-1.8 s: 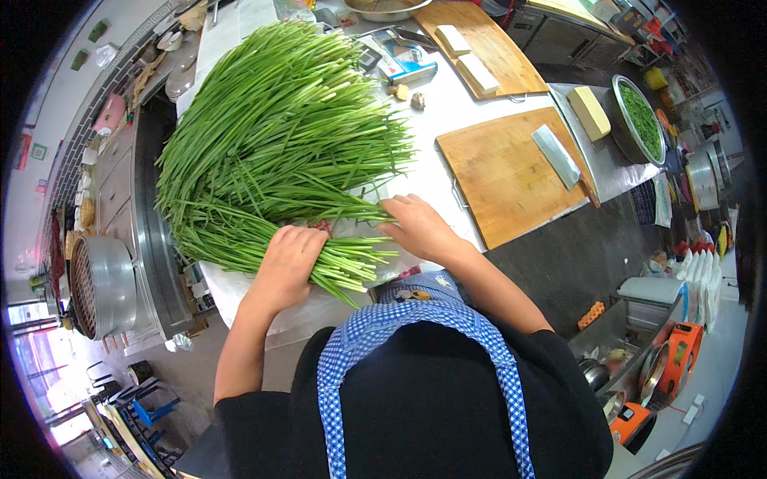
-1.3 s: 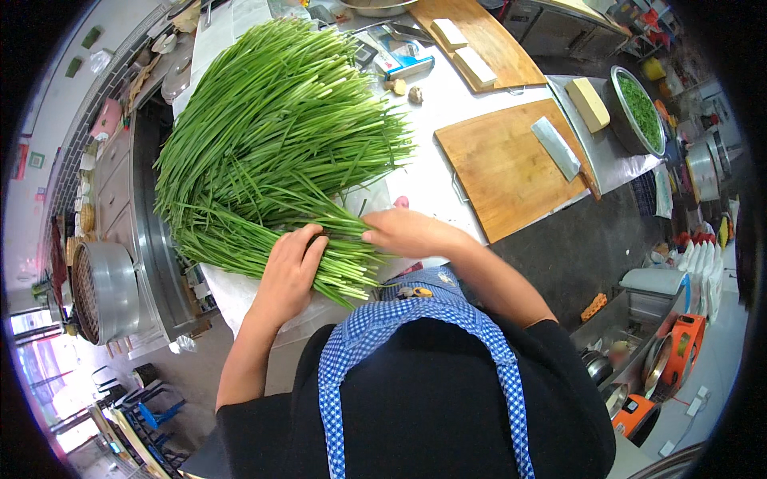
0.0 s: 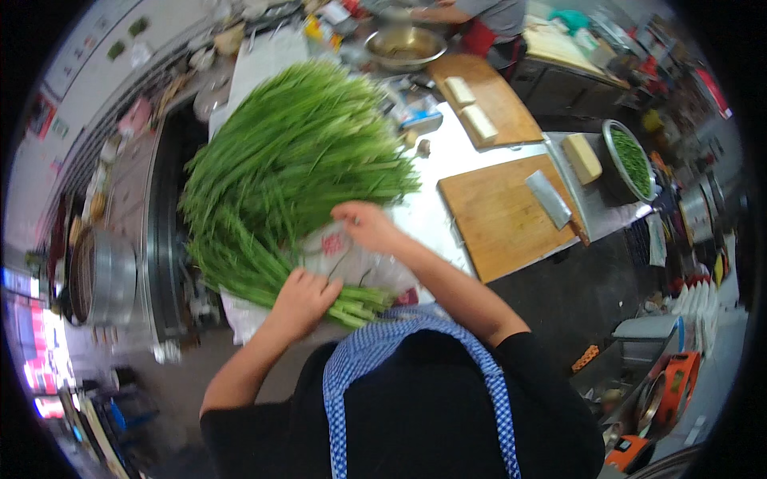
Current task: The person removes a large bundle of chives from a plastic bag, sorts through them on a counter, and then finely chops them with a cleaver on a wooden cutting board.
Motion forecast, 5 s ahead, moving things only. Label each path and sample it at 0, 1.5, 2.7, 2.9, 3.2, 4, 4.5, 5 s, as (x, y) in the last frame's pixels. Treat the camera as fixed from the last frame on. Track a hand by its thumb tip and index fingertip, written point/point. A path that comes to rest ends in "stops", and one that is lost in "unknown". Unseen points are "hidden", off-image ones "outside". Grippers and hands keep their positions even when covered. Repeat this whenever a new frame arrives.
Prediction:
bunch of green chives: (294, 285) (180, 201) (473, 222) stops
left hand: (323, 299)/(337, 283) (153, 112)/(189, 59) (388, 189)/(383, 181) (357, 178)/(358, 157) (356, 152)/(361, 140) (304, 124)/(282, 108) (310, 125)/(284, 110) (310, 123)/(285, 109)
right hand: (346, 223)/(334, 212) (402, 236)/(390, 224) (526, 221)/(519, 218) (507, 224)/(498, 222) (499, 235)/(490, 234) (478, 173)/(470, 170) (349, 100)/(343, 94) (360, 81)/(360, 80)

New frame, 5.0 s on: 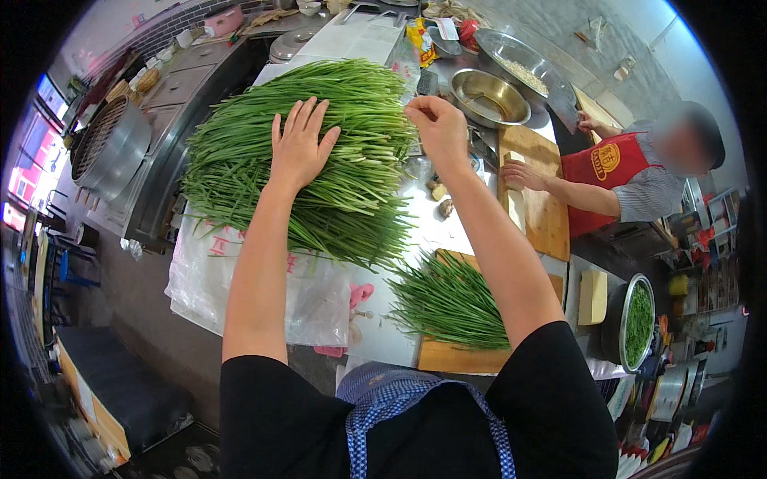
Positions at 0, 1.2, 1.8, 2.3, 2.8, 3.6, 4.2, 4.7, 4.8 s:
right hand: (406, 114)/(408, 112) (387, 132)/(395, 132) (398, 131)/(401, 127) (393, 126)/(397, 124) (494, 332)/(495, 334) (561, 349)/(561, 338) (512, 322)/(506, 313) (495, 317)/(489, 309) (491, 316)/(485, 308)

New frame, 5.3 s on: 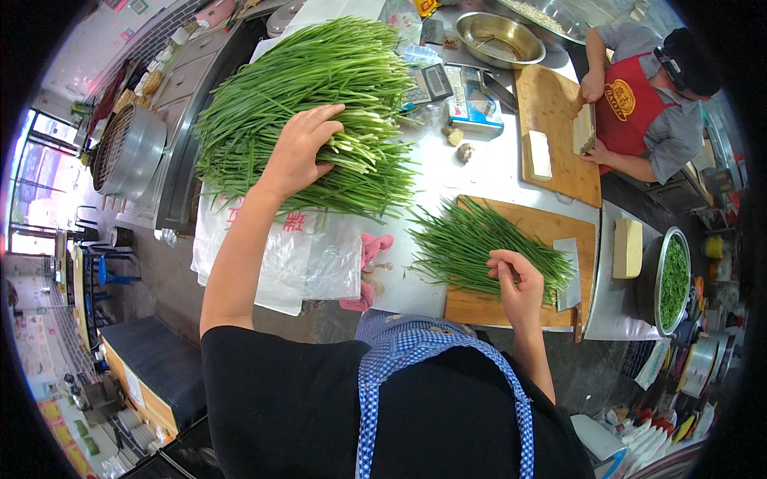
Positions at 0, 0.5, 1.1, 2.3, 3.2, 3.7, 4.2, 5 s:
bunch of green chives: (483, 250) (483, 250) (483, 250) (483, 250) (483, 250) (483, 250) (483, 250) (501, 258)
bunch of green chives: (314, 138) (317, 132) (280, 106) (260, 93) (190, 90) (149, 64) (152, 125) (507, 258)
left hand: (330, 159)/(342, 123) (336, 155)/(350, 109) (308, 109)/(302, 83) (283, 88)/(279, 64) (175, 61)/(177, 45) unknown
right hand: (502, 262)/(494, 255) (490, 269)/(483, 262) (446, 233)/(437, 221) (315, 150)/(305, 145) (300, 131)/(302, 92) (296, 131)/(298, 92) (384, 85)/(360, 76) (584, 317)/(581, 311)

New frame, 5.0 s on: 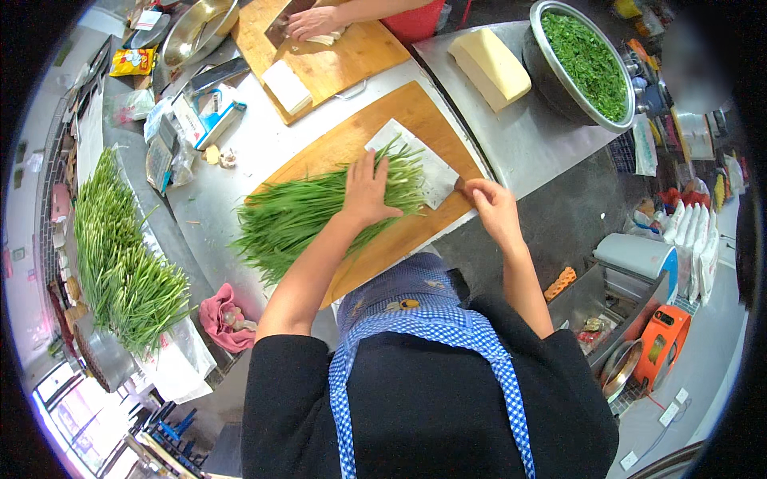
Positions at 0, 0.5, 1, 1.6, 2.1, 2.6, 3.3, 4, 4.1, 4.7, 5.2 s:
bunch of green chives: (326, 213) (339, 225) (324, 214) (361, 202) (345, 193) (354, 187) (374, 191) (487, 230) stops
cleaver with wooden handle: (422, 168) (420, 166) (428, 162) (434, 163) (435, 163) (432, 161) (439, 147) stops
left hand: (394, 208)/(380, 156) (398, 245)/(359, 191) (376, 217)/(349, 171) (368, 183)/(346, 144) (381, 212)/(364, 161) (356, 191)/(341, 149) (362, 190)/(343, 149) (415, 218)/(416, 169) (435, 245)/(440, 199) (472, 267)/(462, 242) (475, 251)/(466, 230)
right hand: (476, 191)/(468, 186) (459, 209)/(469, 181) (468, 194)/(471, 187) (454, 203)/(458, 192) (448, 196)/(454, 174) (439, 193)/(442, 180) (539, 298)/(542, 301) (519, 374)/(516, 371) (523, 370)/(519, 366) (509, 367)/(509, 362) (514, 364)/(516, 364)

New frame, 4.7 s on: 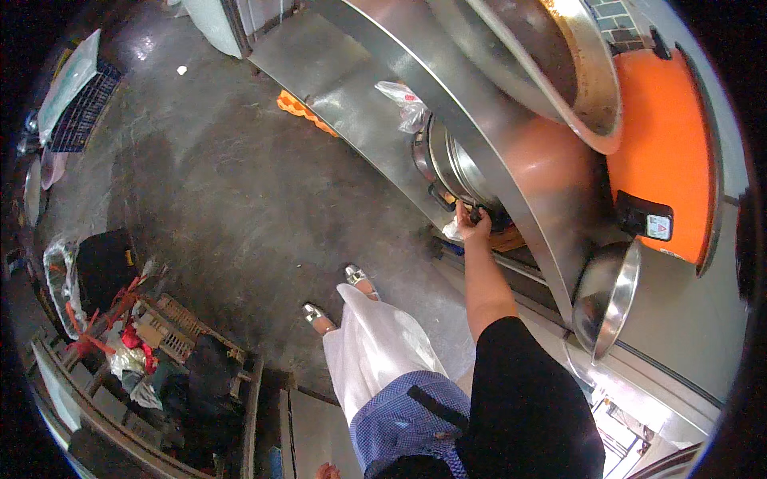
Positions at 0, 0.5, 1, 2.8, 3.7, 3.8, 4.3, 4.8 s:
stacked steel pots: (455, 164) (465, 178) (427, 184) (353, 83) hidden hidden hidden hidden
left hand: (345, 456)/(323, 449) (327, 452)/(309, 445) (332, 461)/(319, 454) (330, 448)/(323, 443) outside outside outside outside
right hand: (481, 207)/(472, 203) (479, 231)/(478, 218) (427, 272)/(434, 251) (434, 323)/(440, 318) outside outside outside outside

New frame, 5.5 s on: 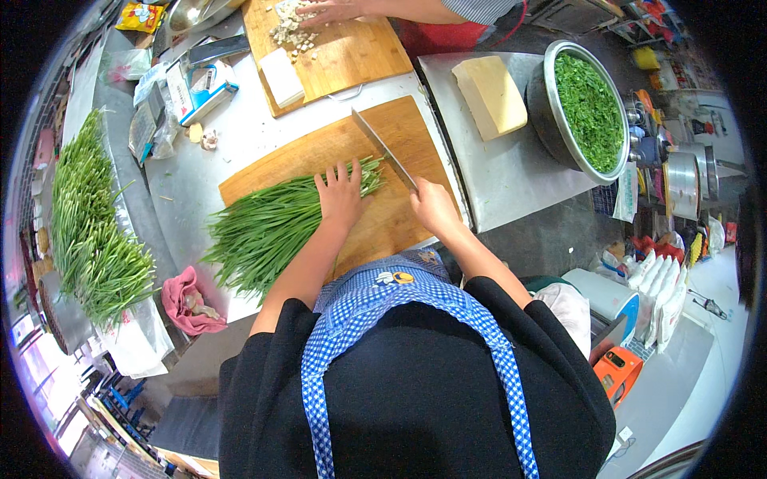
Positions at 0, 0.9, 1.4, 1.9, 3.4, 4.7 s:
cleaver with wooden handle: (388, 154) (366, 139) (368, 143) (369, 148) (411, 161) (394, 193)
left hand: (368, 198)/(354, 160) (367, 198)/(359, 165) (365, 199)/(359, 166) (369, 210)/(352, 161) (388, 195)/(382, 188) (356, 210)/(339, 171)
right hand: (415, 195)/(416, 190) (395, 180)/(397, 183) (397, 187)/(399, 193) (387, 188)/(390, 193) (419, 205)/(424, 210) (422, 227)/(423, 227)

